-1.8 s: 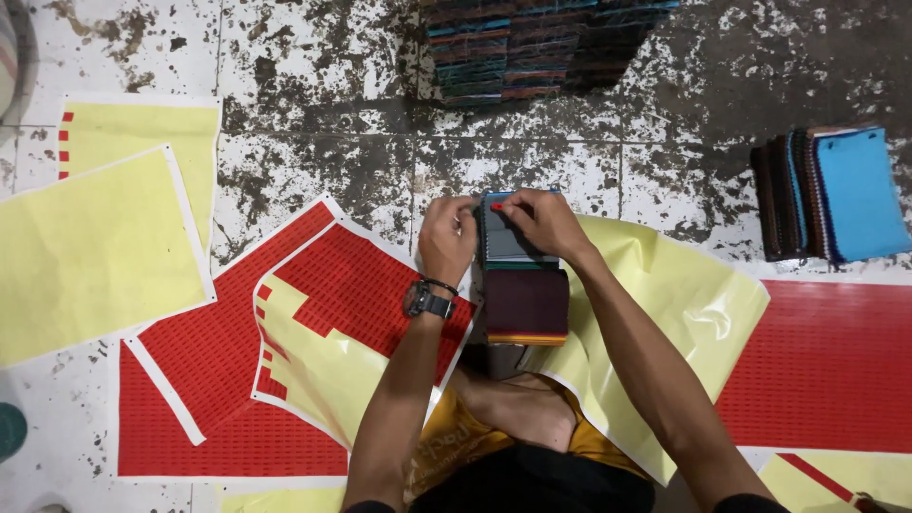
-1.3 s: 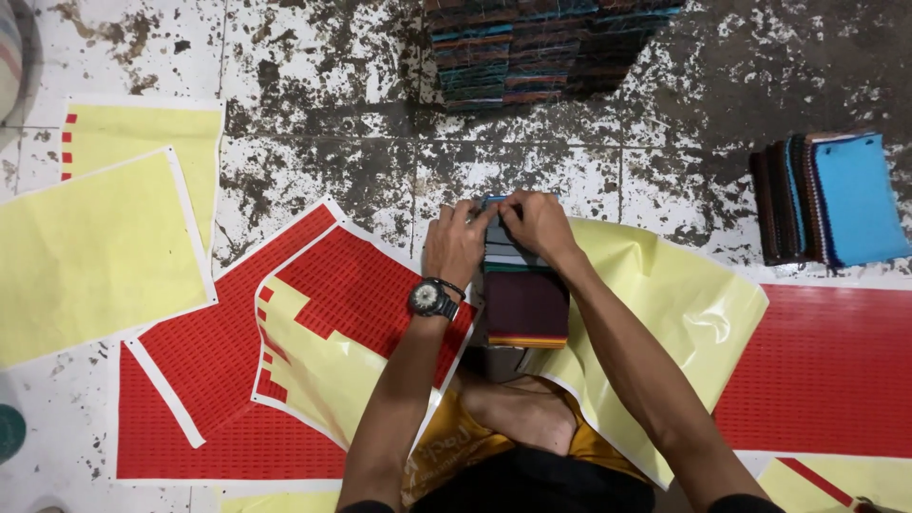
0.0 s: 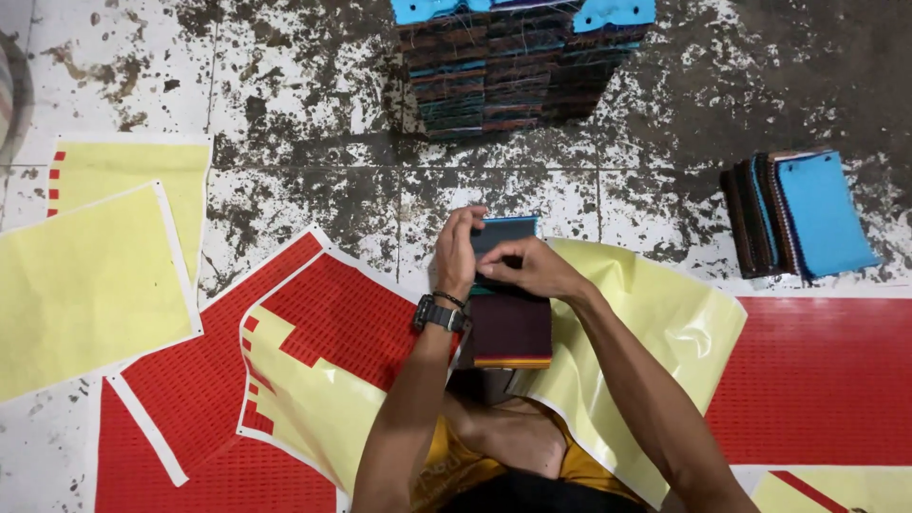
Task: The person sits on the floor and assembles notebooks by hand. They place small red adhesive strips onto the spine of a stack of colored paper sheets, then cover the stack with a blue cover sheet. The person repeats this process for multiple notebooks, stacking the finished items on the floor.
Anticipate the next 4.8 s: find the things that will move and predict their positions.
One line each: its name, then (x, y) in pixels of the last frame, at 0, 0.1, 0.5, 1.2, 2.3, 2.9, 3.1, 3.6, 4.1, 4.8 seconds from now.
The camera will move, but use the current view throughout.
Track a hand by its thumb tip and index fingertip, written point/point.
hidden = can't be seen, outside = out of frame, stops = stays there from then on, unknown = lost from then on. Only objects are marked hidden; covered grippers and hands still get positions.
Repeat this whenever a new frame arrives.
left hand: (464, 214)/(486, 211) (462, 215)/(486, 208) (459, 216)/(485, 202) (436, 224)/(452, 218) (453, 243)/(457, 235) (463, 247)/(480, 240) (462, 246)/(483, 231) (453, 236)/(468, 224) (481, 243)/(491, 252) (493, 281)/(493, 255)
right hand: (480, 274)/(475, 269) (481, 271)/(476, 266) (482, 275)/(481, 270) (489, 257)/(485, 252) (490, 241)/(492, 240) (487, 241)/(488, 242) (496, 243)/(502, 230) (509, 227)/(516, 235) (514, 297)/(510, 265) (514, 291)/(510, 283)

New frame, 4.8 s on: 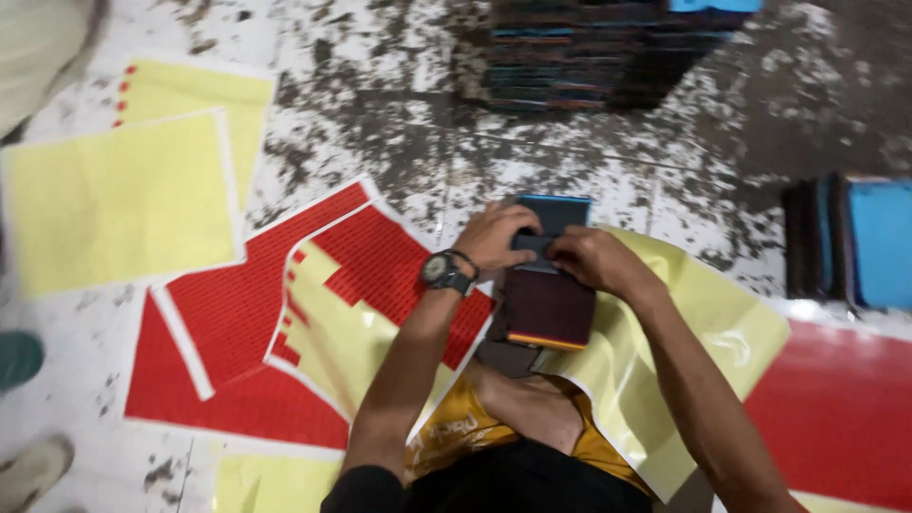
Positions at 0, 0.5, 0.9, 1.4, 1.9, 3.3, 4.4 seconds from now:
partly peeled red sticker sheet: (373, 313) (373, 313) (370, 330) (372, 323) (366, 327) stops
left hand: (534, 255)/(538, 230) (427, 284)/(431, 262) (351, 336)/(332, 324) (353, 330)/(338, 321) (356, 319)/(346, 305) (333, 317)/(286, 299) (327, 316)/(282, 303)
right hand: (554, 268)/(551, 260) (492, 264)/(482, 250) (350, 322)/(362, 294) (365, 302)/(375, 288) (358, 311)/(360, 301) (351, 315)/(351, 299) (345, 296)/(347, 290)

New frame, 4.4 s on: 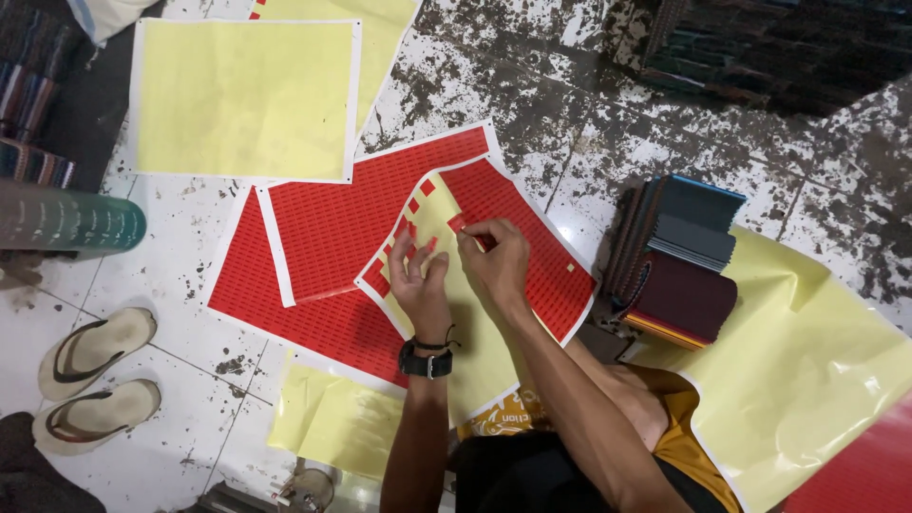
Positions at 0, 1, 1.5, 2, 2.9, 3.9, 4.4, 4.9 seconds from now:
partly peeled red sticker sheet: (476, 281) (478, 276) (476, 275) (478, 280) (471, 263) stops
small red sticker: hidden hidden hidden hidden (658, 208) (676, 192) (671, 193) (684, 192)
left hand: (448, 254)/(405, 230) (443, 244)/(402, 225) (379, 255)/(385, 230) (377, 257)/(378, 238) (626, 190)/(651, 204) (640, 198)/(656, 188) (648, 195)/(665, 197) (646, 195)/(674, 192)
right hand: (460, 239)/(464, 233) (448, 235)/(453, 231) (420, 280)/(430, 258) (444, 229)/(451, 226) (677, 216)/(678, 204) (688, 200)/(684, 199) (671, 199)/(668, 202) (678, 202)/(683, 191)

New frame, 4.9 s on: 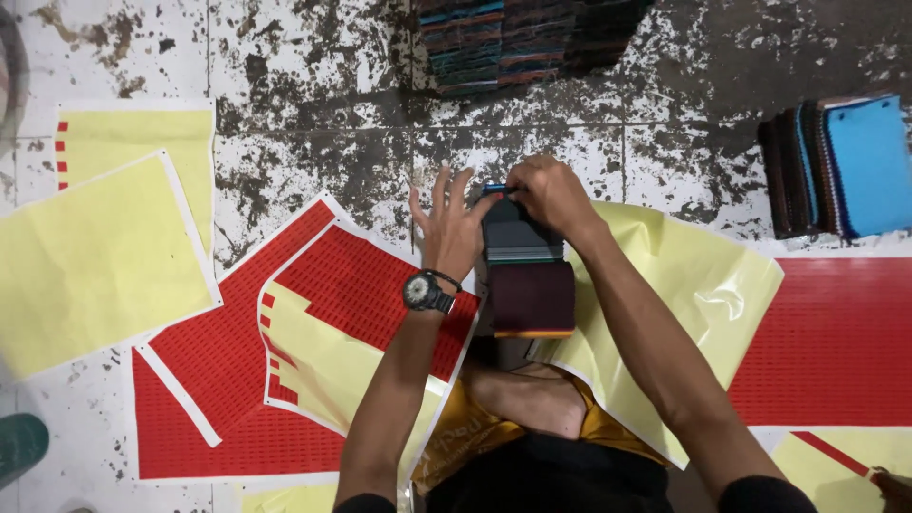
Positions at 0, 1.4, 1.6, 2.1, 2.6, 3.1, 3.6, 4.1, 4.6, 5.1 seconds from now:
small red sticker: hidden hidden hidden hidden (493, 217) (494, 219) (499, 198) stops
left hand: (471, 211)/(493, 199) (460, 226)/(477, 204) (468, 214)/(489, 203) (456, 218)/(468, 195) (470, 225)/(484, 192) (472, 227)/(487, 197) (466, 225)/(478, 199) (468, 223)/(484, 204) (462, 224)/(481, 204) (470, 215)/(491, 202)
right hand: (513, 197)/(511, 187) (508, 201)/(507, 201) (505, 206)/(505, 202) (518, 190)/(525, 198) (508, 219)/(503, 214) (506, 223)/(502, 217) (506, 204)/(508, 203) stops

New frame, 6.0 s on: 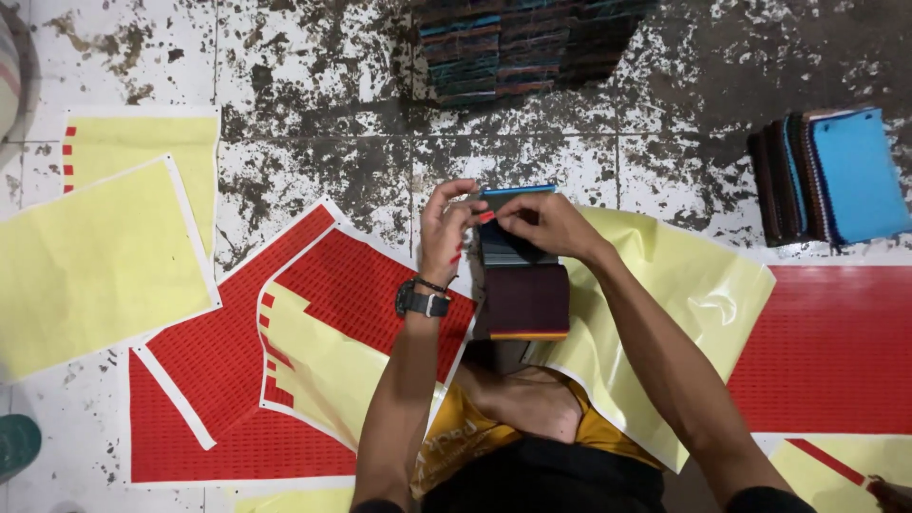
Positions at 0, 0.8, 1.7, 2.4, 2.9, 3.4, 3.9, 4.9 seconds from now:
left hand: (466, 208)/(471, 182) (473, 212)/(481, 187) (467, 225)/(484, 210) (452, 220)/(464, 196) (474, 195)/(480, 180) (509, 178)/(510, 168) (464, 201)/(469, 190) (489, 210)/(478, 196)
right hand: (500, 226)/(495, 216) (501, 218)/(498, 214) (500, 207)/(502, 206) (516, 193)/(522, 201) (515, 247)/(517, 242) (504, 234)/(500, 230) (506, 220)/(502, 216) (500, 211)/(497, 210)

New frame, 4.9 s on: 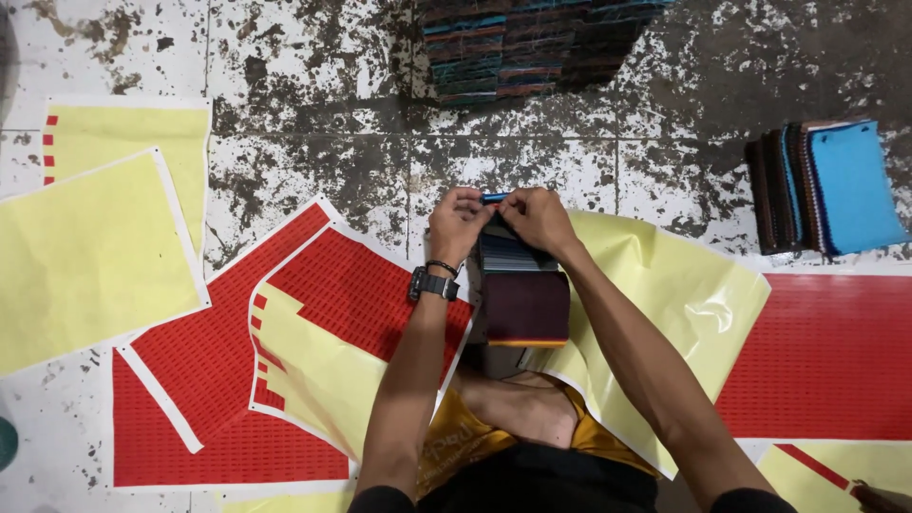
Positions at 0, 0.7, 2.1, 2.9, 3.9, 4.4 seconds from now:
left hand: (491, 210)/(480, 197) (478, 207)/(478, 196) (492, 213)/(479, 196) (471, 176)/(497, 176) (460, 209)/(464, 203) (473, 226)/(489, 213)
right hand: (501, 211)/(498, 211) (501, 210)/(497, 208) (524, 204)/(525, 210) (506, 233)/(497, 223) (498, 215)/(495, 214) (501, 213)/(500, 214)

